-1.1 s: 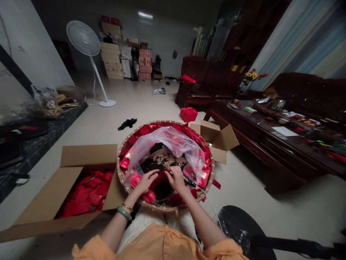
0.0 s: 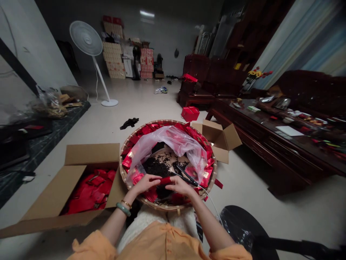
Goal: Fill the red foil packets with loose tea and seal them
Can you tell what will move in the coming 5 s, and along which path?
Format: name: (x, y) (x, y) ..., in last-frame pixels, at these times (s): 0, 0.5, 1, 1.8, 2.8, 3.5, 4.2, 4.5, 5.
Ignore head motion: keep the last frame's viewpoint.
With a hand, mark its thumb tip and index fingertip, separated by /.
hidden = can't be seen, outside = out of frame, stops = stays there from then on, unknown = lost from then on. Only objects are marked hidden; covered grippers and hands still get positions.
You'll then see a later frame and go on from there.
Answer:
red foil tea packet with gold label: (164, 181) (165, 183) (163, 185) (165, 181) (161, 181) (163, 181) (151, 170) (145, 168) (144, 170)
left hand: (160, 181)/(163, 179) (161, 183)/(164, 180) (162, 182)/(164, 181) (159, 188)/(161, 180) (152, 170)/(156, 177) (158, 186)/(163, 175) (151, 174)/(150, 165) (146, 171)/(144, 163) (146, 172)/(143, 164)
right hand: (165, 188)/(161, 184) (164, 186)/(162, 186) (164, 191)/(159, 189) (166, 187)/(163, 185) (166, 180)/(159, 180) unknown

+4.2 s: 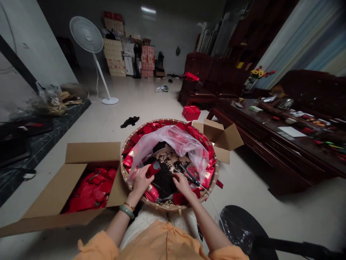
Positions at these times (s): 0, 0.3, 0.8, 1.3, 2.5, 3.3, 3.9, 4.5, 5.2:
red foil tea packet with gold label: (152, 170) (146, 168) (145, 169) (146, 169) (160, 170) (162, 170) (150, 168) (147, 167) (150, 168)
left hand: (152, 174)/(151, 165) (147, 171)/(145, 163) (147, 172)/(144, 164) (147, 171)/(144, 163) (160, 174)/(159, 165) (162, 174)/(161, 165) (153, 169)/(148, 161) (148, 169)/(144, 161) (152, 170)/(148, 162)
right hand: (172, 177)/(171, 175) (161, 182)/(168, 166) (150, 170)/(153, 157) (150, 170)/(151, 167) (182, 154)/(178, 156) (177, 151)/(166, 152) (173, 172)/(172, 169) (160, 176)/(155, 169) (166, 176)/(163, 173)

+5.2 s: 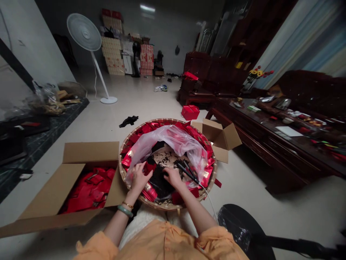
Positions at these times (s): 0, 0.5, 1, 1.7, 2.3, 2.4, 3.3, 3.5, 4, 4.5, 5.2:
red foil tea packet with gold label: (149, 168) (159, 167) (157, 167) (162, 172) (162, 174) (162, 173) (162, 177) (161, 176) (159, 174) stops
left hand: (151, 170)/(147, 162) (159, 171)/(158, 161) (158, 171)/(156, 162) (164, 179)/(162, 173) (163, 185)/(163, 176) (162, 185)/(163, 176) (163, 190)/(163, 181) (163, 189)/(162, 180) (162, 185)/(161, 176) (162, 178)/(160, 172) (163, 177)/(162, 171)
right hand: (165, 176)/(162, 173) (168, 164)/(165, 160) (171, 165)/(168, 162) (165, 167)/(169, 169) (167, 166)/(173, 172) (167, 166)/(172, 172) (165, 186)/(165, 182) (165, 185)/(164, 180) (164, 173)/(163, 171) (170, 160)/(169, 158) (162, 169)/(166, 171)

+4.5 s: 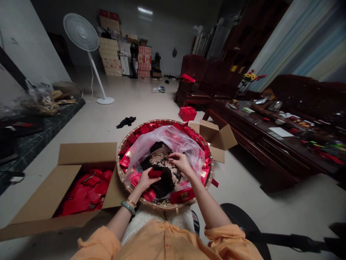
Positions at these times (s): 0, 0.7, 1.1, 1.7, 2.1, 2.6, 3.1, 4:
red foil tea packet with gold label: (155, 174) (156, 176) (159, 177) (162, 176) (161, 176) (160, 180) (160, 178) (158, 175)
left hand: (161, 178)/(158, 172) (162, 176)/(160, 171) (165, 180)/(162, 175) (163, 189)/(161, 182) (167, 185)/(167, 180) (163, 170)/(163, 167) (163, 165)/(161, 167) (161, 179)/(159, 169)
right hand: (168, 160)/(168, 158) (161, 169)/(165, 170) (160, 173)/(164, 174) (165, 161)/(171, 168) (156, 174)/(159, 172) (162, 163)/(169, 168) (161, 167)/(166, 167) (160, 169)/(162, 170)

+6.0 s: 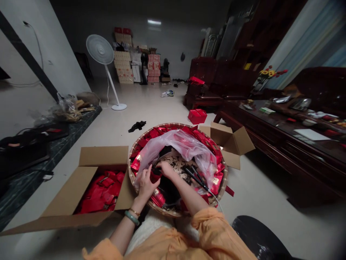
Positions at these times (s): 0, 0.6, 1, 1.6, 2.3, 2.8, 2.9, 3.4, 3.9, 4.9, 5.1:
red foil tea packet with gold label: (155, 176) (165, 171) (165, 172) (165, 172) (164, 171) (169, 175) (169, 178) (170, 179) (170, 184) (172, 176) (174, 179)
left hand: (158, 177)/(152, 164) (166, 174)/(161, 160) (166, 174)/(161, 161) (168, 174)/(162, 161) (169, 177)/(166, 167) unknown
right hand: (158, 171)/(155, 169) (169, 168)/(165, 163) (169, 167)/(165, 165) (170, 164)/(168, 163) (166, 172)/(169, 172) (164, 168)/(169, 168) (166, 166)/(171, 169) (171, 163)/(177, 168) (171, 166)/(175, 170) (174, 185)/(175, 182) (176, 187)/(175, 182)

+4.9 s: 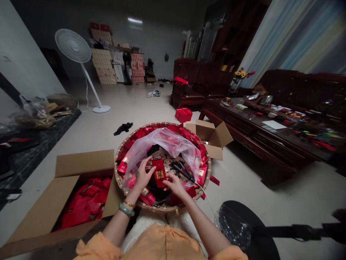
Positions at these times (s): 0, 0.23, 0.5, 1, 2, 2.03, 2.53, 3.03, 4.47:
red foil tea packet with gold label: (159, 173) (162, 176) (164, 178) (169, 168) (176, 169) (176, 169) (174, 171) (169, 173) (166, 167)
left hand: (155, 166)/(154, 159) (157, 169)/(157, 168) (160, 172)/(160, 174) (160, 161)/(158, 169) (170, 171)/(171, 166) (170, 171)/(172, 166) (162, 169)/(162, 164) (161, 171)/(164, 166) (155, 170)/(157, 169)
right hand: (163, 182)/(163, 179) (164, 184)/(163, 179) (169, 182)/(165, 174) (171, 176)/(177, 164) (184, 169)/(177, 165) (184, 169)/(177, 165) (184, 169)/(177, 165) (183, 169)/(172, 165) (163, 169)/(166, 159)

